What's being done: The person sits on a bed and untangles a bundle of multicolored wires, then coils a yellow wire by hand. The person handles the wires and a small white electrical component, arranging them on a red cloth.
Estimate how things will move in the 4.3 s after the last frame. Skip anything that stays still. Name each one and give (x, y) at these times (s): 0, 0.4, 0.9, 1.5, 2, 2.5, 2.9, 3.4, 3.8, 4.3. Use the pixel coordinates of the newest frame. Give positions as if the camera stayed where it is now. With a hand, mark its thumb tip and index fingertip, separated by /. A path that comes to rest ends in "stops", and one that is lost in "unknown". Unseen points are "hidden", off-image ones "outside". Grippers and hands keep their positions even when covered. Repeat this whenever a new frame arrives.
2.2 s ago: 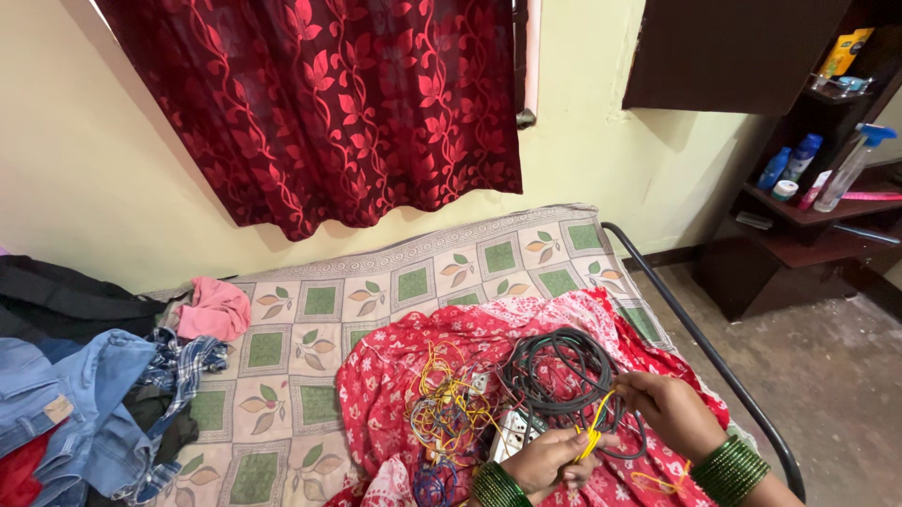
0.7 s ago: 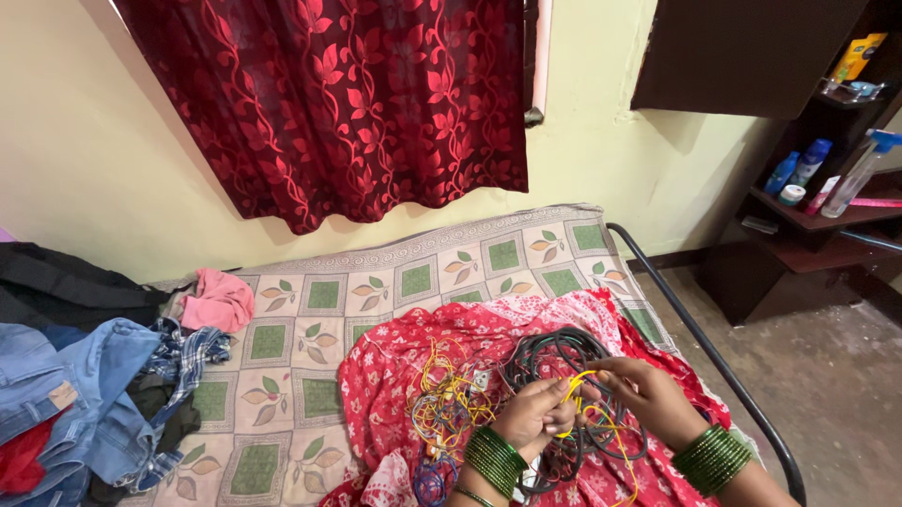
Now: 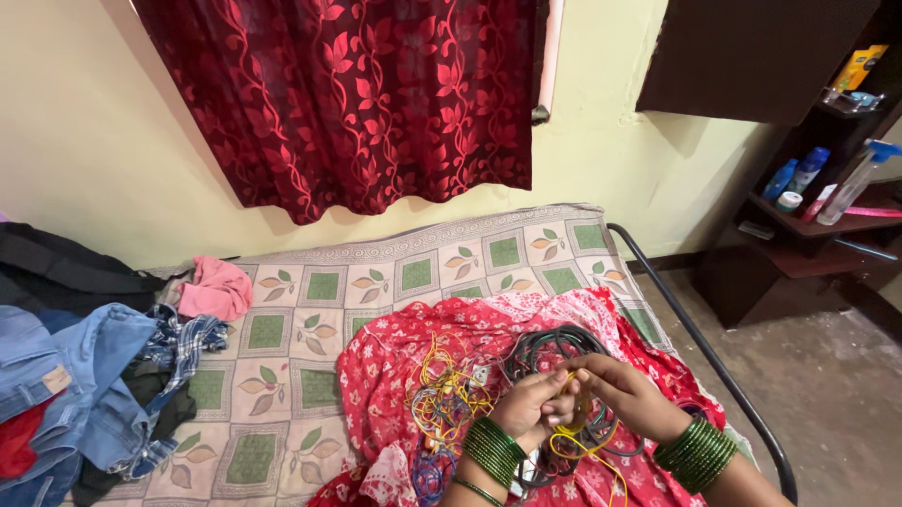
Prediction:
yellow wire: (575, 408) (573, 419) (578, 420) (615, 412) (657, 384) (693, 331) (686, 328) (700, 337) (715, 347) (716, 352)
left hand: (560, 372)/(573, 387) (553, 377)/(565, 399) (557, 380)/(570, 398) (607, 378)/(602, 382) (651, 348)/(642, 350) (683, 300)/(677, 305) (665, 302)/(673, 311) (680, 302)/(695, 324) (688, 313)/(701, 337) (679, 314)/(691, 327)
right hand: (584, 376)/(562, 371) (576, 392)/(561, 380) (583, 400)/(573, 382) (625, 390)/(619, 372) (671, 368)/(652, 337) (703, 318)/(684, 307) (715, 307)/(690, 301) (706, 309)/(686, 314) (723, 314)/(698, 315) (730, 320)/(695, 317)

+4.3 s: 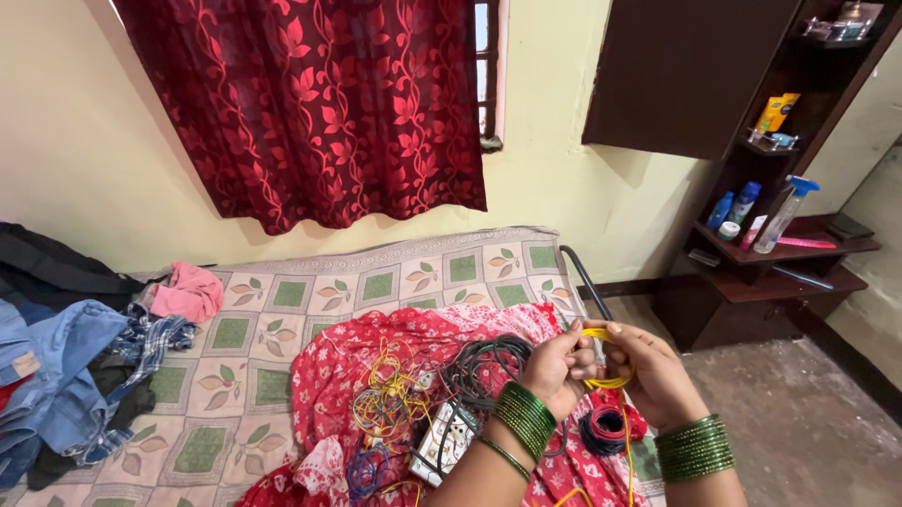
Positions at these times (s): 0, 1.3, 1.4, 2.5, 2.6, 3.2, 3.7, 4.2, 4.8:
yellow wire: (603, 358) (560, 349) (558, 346) (552, 337) (553, 338) (576, 379) (569, 367) (556, 361) (570, 370)
left hand: (575, 323)/(583, 334) (529, 322)/(540, 341) (526, 318)/(537, 338) (520, 310)/(533, 332) (522, 309)/(534, 332) (563, 342)/(575, 357) (546, 330)/(555, 354) (531, 329)/(542, 348) (548, 335)/(558, 356)
right hand: (615, 328)/(589, 325) (594, 343)/(582, 333) (592, 342)/(588, 332) (556, 371)/(561, 358) (554, 375)/(561, 362) (591, 347)/(572, 344) (582, 350)/(573, 344) (567, 353)/(570, 329) (584, 357)/(586, 343)

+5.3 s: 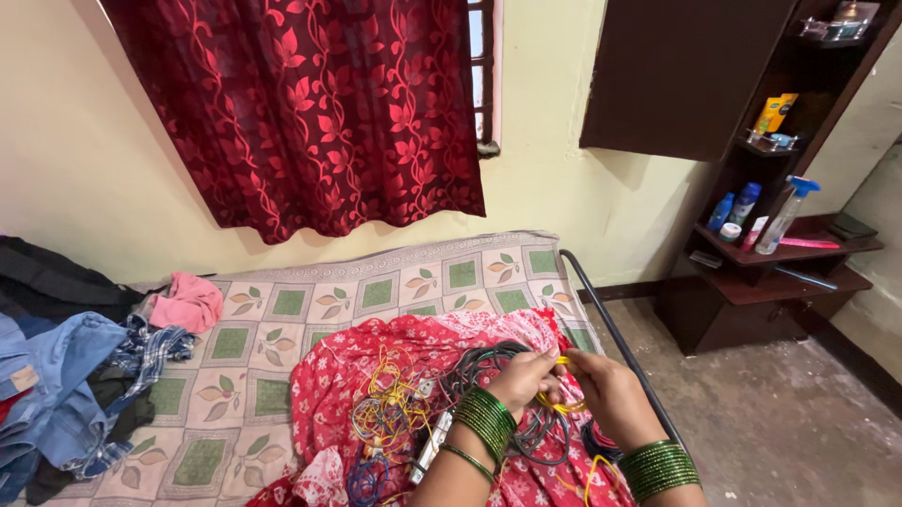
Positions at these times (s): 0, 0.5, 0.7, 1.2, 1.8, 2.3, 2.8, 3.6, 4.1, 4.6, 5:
yellow wire: (562, 384) (564, 378) (562, 376) (559, 368) (564, 369) (570, 372) (573, 400) (566, 393) (551, 371) (543, 362) (534, 357)
left hand: (554, 346)/(561, 373) (543, 345)/(550, 362) (539, 343)/(549, 362) (537, 334)/(548, 357) (540, 338)/(549, 360) (546, 344)/(557, 369) (565, 361)/(580, 386) (556, 355)/(560, 374) (530, 334)/(537, 354) (515, 330)/(527, 345) (503, 328)/(517, 341)
right hand: (578, 376)/(571, 353) (578, 360)/(570, 351) (580, 360)/(568, 362) (580, 357)/(561, 361) (587, 351)/(575, 360) (593, 354)/(577, 353) (582, 373)/(571, 372) (586, 370)/(574, 371) (596, 370)/(580, 368) (591, 373)/(571, 364) (574, 373)/(560, 355)

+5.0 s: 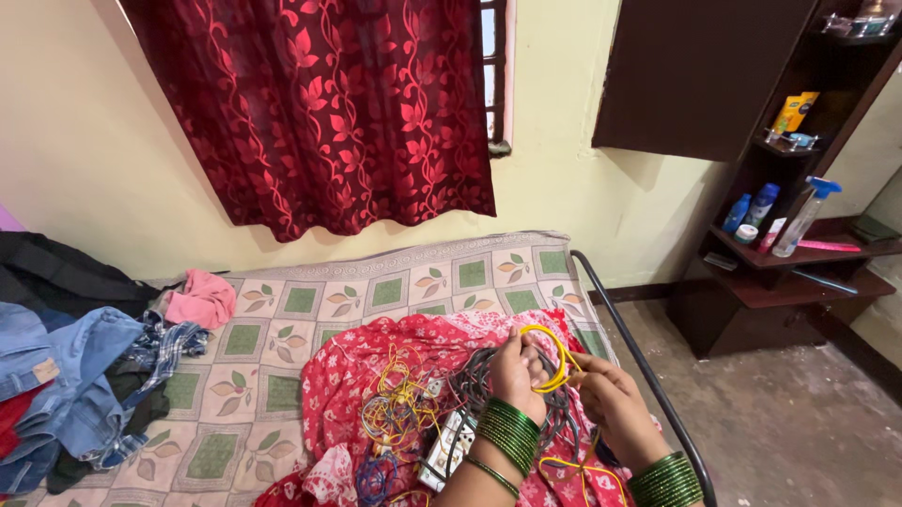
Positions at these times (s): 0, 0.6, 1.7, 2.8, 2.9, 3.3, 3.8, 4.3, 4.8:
yellow wire: (544, 359) (539, 349) (584, 360) (584, 372) (584, 372) (578, 368) (583, 370) (588, 373) (597, 381)
left hand: (512, 330)/(527, 342) (501, 327)/(517, 338) (555, 335)/(574, 353) (555, 336)/(566, 359) (556, 336)/(565, 357) (558, 330)/(566, 355) (564, 333)/(572, 355) (575, 336)/(581, 360) (587, 345)/(589, 370)
right hand: (584, 375)/(570, 358) (564, 374)/(557, 350) (606, 354)/(603, 344) (599, 357)/(590, 344) (599, 355)/(590, 341) (607, 354)/(599, 343) (610, 353)/(599, 342) (608, 354)/(592, 342) (607, 362)/(594, 348)

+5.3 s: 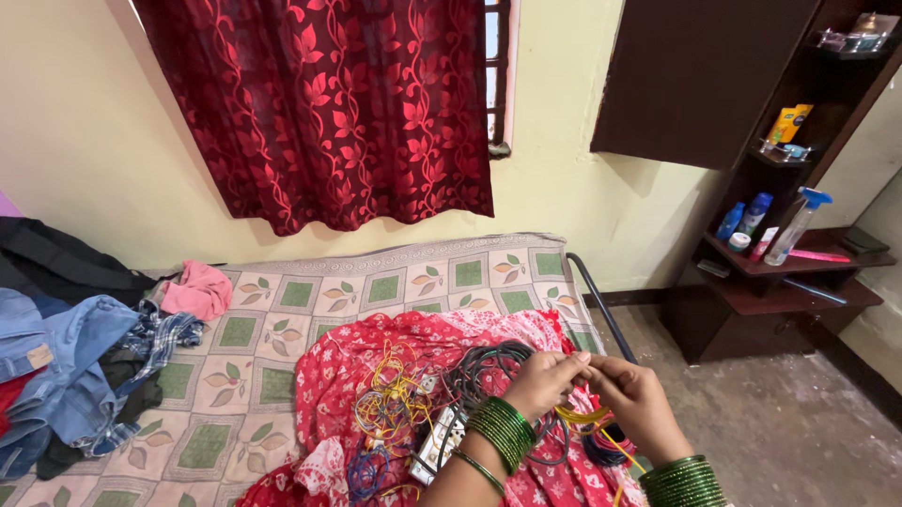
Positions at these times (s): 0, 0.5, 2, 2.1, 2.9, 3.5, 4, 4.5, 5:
yellow wire: (581, 396) (575, 382) (582, 404) (581, 399) (563, 385) (553, 380) (563, 380) (568, 380) (572, 400)
left hand: (583, 355)/(587, 381) (569, 347)/(567, 373) (571, 359)/(578, 377) (568, 358)/(575, 379) (544, 348)/(551, 369) (530, 349)/(539, 369) (540, 350)/(552, 367) (549, 349)/(561, 368) (565, 360)/(575, 380)
right hand: (589, 375)/(579, 361) (586, 372)/(579, 346) (584, 369)/(568, 361) (587, 367)/(567, 360) (583, 367)/(566, 371) (568, 364)/(551, 362) (579, 361)/(563, 366) (586, 361)/(569, 360) (579, 374)/(565, 369)

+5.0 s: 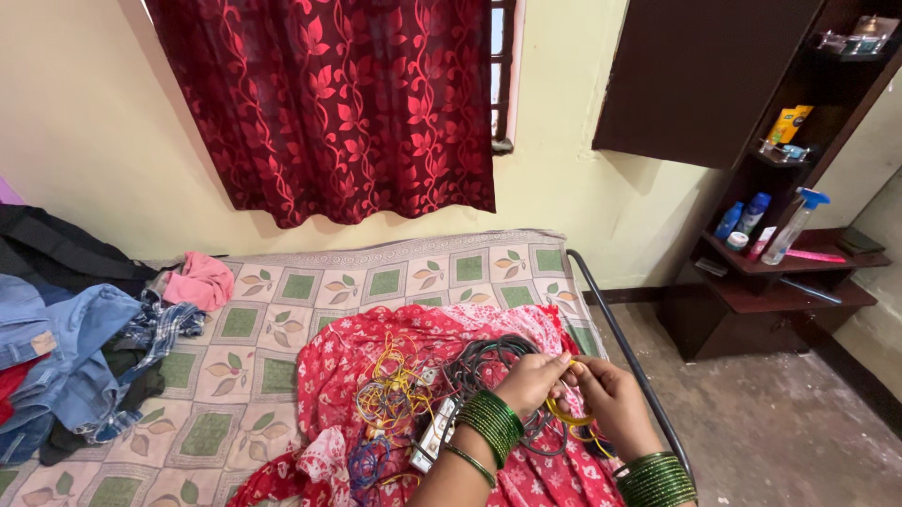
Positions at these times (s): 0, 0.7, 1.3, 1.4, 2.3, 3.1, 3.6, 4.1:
yellow wire: (571, 394) (564, 377) (557, 365) (558, 366) (578, 375) (584, 387) stops
left hand: (565, 355)/(574, 375) (543, 343)/(553, 365) (525, 332)/(538, 354) (527, 335)/(541, 355) (551, 348)/(565, 369) (572, 356)/(590, 364) (567, 356)/(577, 378) (565, 353)/(573, 375)
right hand: (578, 369)/(564, 364) (585, 361)/(569, 355) (587, 355)/(575, 367) (588, 354)/(576, 364) (606, 356)/(590, 343) (608, 358)/(588, 351) (606, 360)/(582, 355) (603, 360)/(576, 352)

